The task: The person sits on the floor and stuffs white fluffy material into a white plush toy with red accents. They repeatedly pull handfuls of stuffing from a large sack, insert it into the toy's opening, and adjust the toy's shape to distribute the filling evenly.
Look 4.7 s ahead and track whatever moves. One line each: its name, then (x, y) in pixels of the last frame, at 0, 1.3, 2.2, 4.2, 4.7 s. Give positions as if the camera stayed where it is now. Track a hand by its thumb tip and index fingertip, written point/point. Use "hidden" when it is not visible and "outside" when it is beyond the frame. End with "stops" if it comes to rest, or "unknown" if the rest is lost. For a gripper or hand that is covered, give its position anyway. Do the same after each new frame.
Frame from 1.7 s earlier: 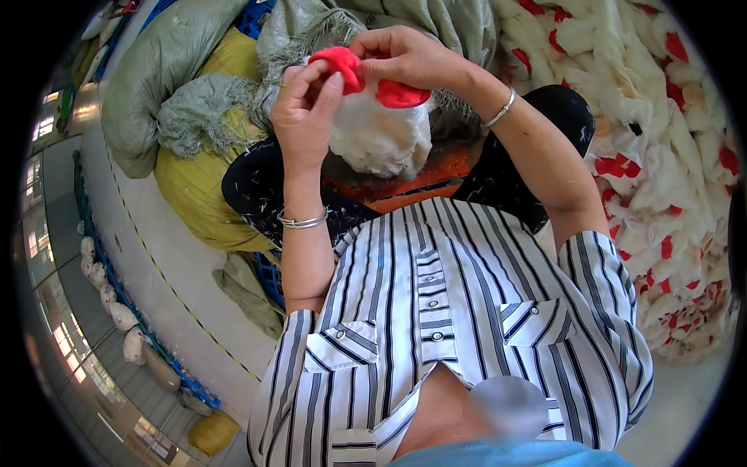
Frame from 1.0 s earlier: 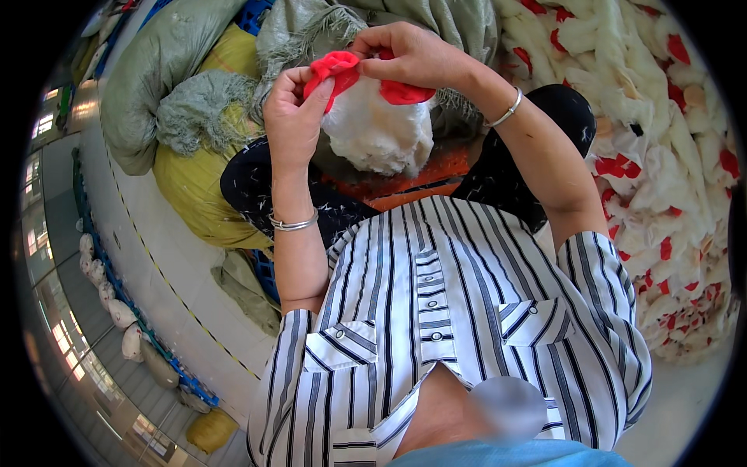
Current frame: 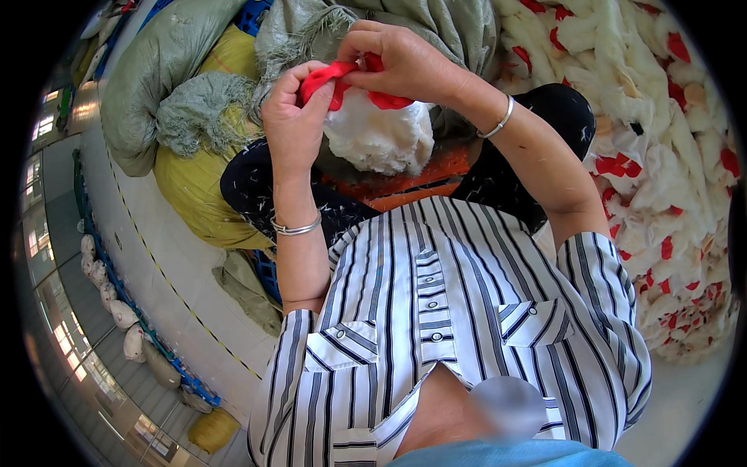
white plush lamb skin with red feet: (373, 121) (397, 121) (382, 121) hidden hidden
left hand: (329, 80)/(323, 71) (389, 100)/(374, 68) (335, 75)/(339, 62) (378, 124)/(361, 99) (353, 112)/(351, 111)
right hand: (350, 75)/(349, 60) (371, 11)/(372, 40) (352, 75)/(344, 56) unknown

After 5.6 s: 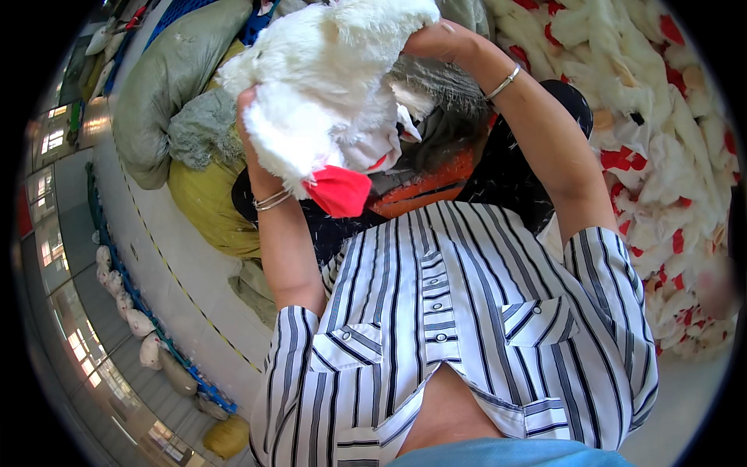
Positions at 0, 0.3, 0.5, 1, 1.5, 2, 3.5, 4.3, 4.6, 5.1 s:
white plush lamb skin with red feet: (327, 93) (310, 74) (335, 67) (342, 72) (358, 114) (377, 100) (359, 88) (373, 108) (369, 120) (350, 120)
left hand: (266, 91)/(271, 69) (293, 86)/(250, 66) (286, 59)/(288, 40) (266, 85)/(276, 71) (279, 57)/(300, 49) (333, 127)/(336, 106) (251, 136)/(255, 126) (321, 74)/(332, 71) (317, 74)/(325, 74) (280, 85)/(308, 76)
right hand: (371, 21)/(363, 26) (360, 25)/(353, 32) (347, 64)/(363, 59) (372, 61)/(387, 73) (346, 116)/(340, 86) (342, 44)/(359, 61) outside (341, 66)/(336, 53) (340, 71)/(335, 62) (355, 82)/(355, 77)

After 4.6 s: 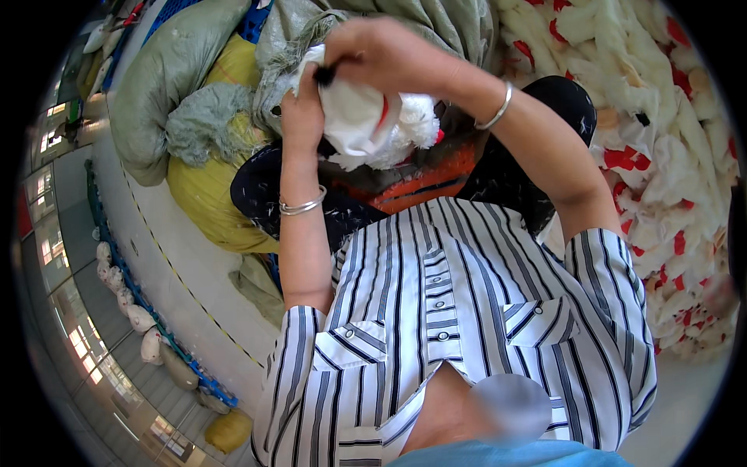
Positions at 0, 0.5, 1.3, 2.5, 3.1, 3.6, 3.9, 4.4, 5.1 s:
white plush lamb skin with red feet: (368, 117) (349, 117) (341, 52) (360, 65) (348, 69) (292, 69) (287, 93) (366, 92) (363, 97)
left hand: (314, 71)/(323, 70) (277, 82)/(305, 72) outside (322, 44)/(324, 36) (310, 43)/(311, 32) (123, 80)/(134, 53) (107, 134)/(111, 104) (347, 54)/(348, 44) (329, 44)/(325, 45)
right hand: (338, 68)/(333, 58) (353, 79)/(354, 73) outside (371, 45)/(369, 32) (365, 37)/(362, 27) (383, 80)/(375, 57) (393, 29)/(391, 22) (372, 21)/(354, 19) (342, 34)/(343, 37)

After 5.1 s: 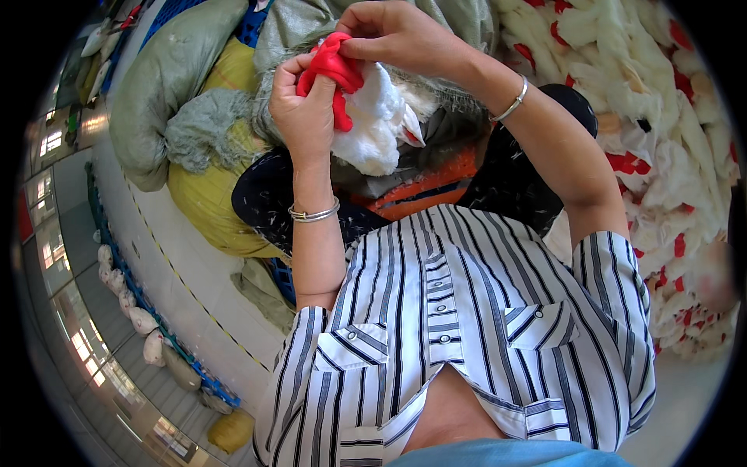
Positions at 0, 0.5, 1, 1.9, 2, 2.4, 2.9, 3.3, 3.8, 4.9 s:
white plush lamb skin with red feet: (364, 111) (363, 116) (338, 117) hidden hidden hidden hidden hidden hidden hidden
white plush lamb skin with red feet: (409, 119) (409, 119) (409, 119) (409, 119) (385, 116) (317, 139) (245, 183) (202, 309) (205, 428) (188, 364)
left hand: (329, 57)/(326, 58) (336, 69)/(335, 69) (270, 66)/(278, 71) (389, 133)/(363, 96) (392, 137)/(380, 118) (349, 97)/(352, 84) (340, 88)/(343, 60) (366, 134)/(357, 86) (328, 119)/(322, 114) (316, 120)/(297, 118)
right hand: (342, 48)/(343, 51) (350, 66)/(344, 62) (347, 101)/(335, 82) unknown

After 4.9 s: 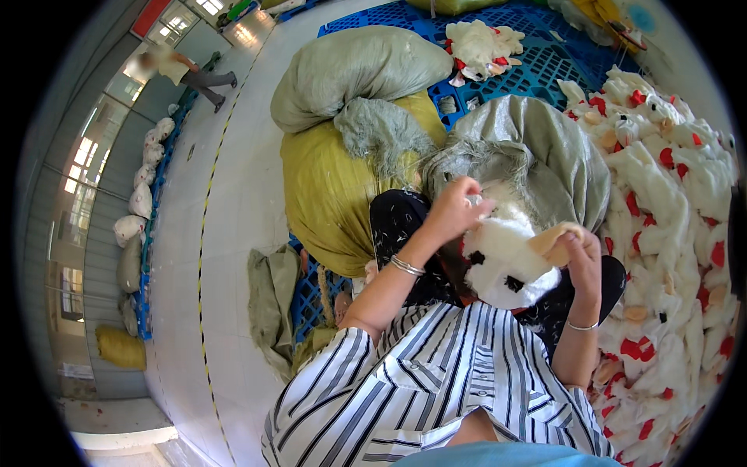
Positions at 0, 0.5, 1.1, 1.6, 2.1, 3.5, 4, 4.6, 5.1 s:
white plush lamb skin with red feet: (507, 257) (507, 249) (575, 245) (586, 257) (591, 258) (553, 270) (541, 268) (535, 264) (533, 265)
left hand: (489, 204)/(476, 192) (511, 225)/(513, 229) (500, 190)/(508, 199) (515, 194)/(514, 205) (522, 159)/(533, 162) (522, 247)/(518, 239) (525, 250)/(526, 244) (519, 240)/(516, 232) (509, 236)/(516, 232)
right hand: (567, 231)/(556, 234) (577, 219)/(573, 226) (524, 252)/(520, 253) (586, 246)/(569, 263) (531, 248)/(527, 243) (530, 253)/(535, 247) (541, 250)/(538, 245) (537, 239)/(536, 230) (528, 245)/(529, 236)

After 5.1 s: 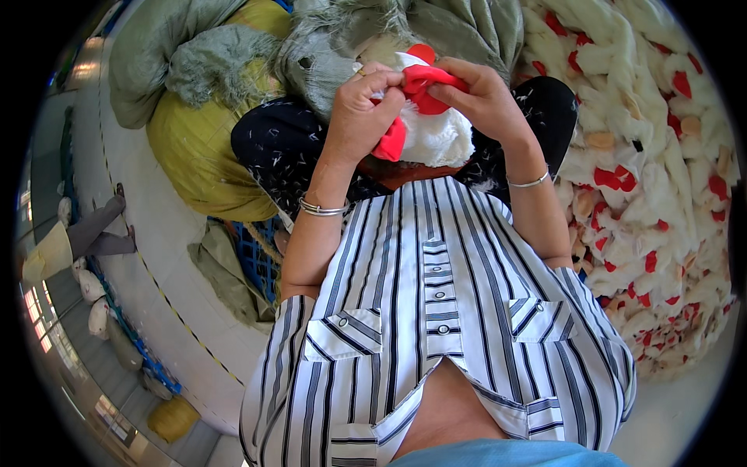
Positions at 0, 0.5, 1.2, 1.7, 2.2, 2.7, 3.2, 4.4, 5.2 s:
white plush lamb skin with red feet: (430, 121) (423, 128) (386, 84) (377, 84) (359, 59) (379, 65) (399, 84) (416, 101) (417, 84)
left hand: (399, 90)/(406, 81) (411, 100)/(412, 87) (274, 56)/(283, 47) (253, 58)/(260, 53) (207, 67)/(232, 50) (225, 57)/(243, 41) (295, 24)/(311, 16) (348, 39)/(358, 38) (365, 31)/(344, 37)
right hand: (431, 91)/(427, 80) (423, 100)/(418, 93) (456, 6)/(440, 5) outside outside outside (395, 42)/(398, 32) (391, 49)/(384, 43) (402, 18)/(417, 30)

